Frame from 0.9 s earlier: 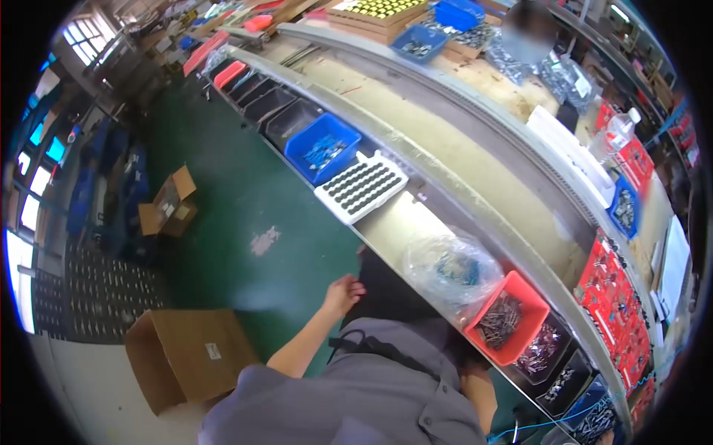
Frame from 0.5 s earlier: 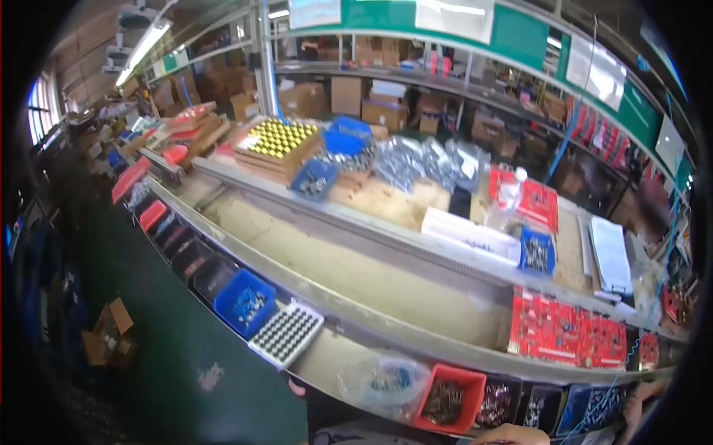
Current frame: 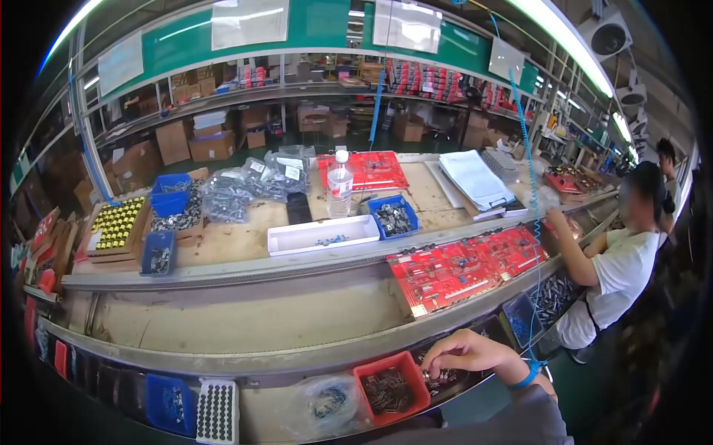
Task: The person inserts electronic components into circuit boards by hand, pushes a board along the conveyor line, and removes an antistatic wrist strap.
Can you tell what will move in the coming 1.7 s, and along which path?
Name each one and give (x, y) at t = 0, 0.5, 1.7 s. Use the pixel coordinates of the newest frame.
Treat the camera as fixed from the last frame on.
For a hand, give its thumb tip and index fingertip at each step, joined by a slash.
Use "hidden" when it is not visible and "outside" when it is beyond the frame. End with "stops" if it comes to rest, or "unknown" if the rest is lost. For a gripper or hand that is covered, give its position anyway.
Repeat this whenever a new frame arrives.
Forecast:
blue antistatic wrist strap: (530, 374) (502, 381) (450, 404)
left hand: (292, 416)/(295, 419) outside (427, 420)/(422, 417)
right hand: (435, 364)/(423, 367) (430, 325)/(418, 319) (382, 329)/(376, 323)

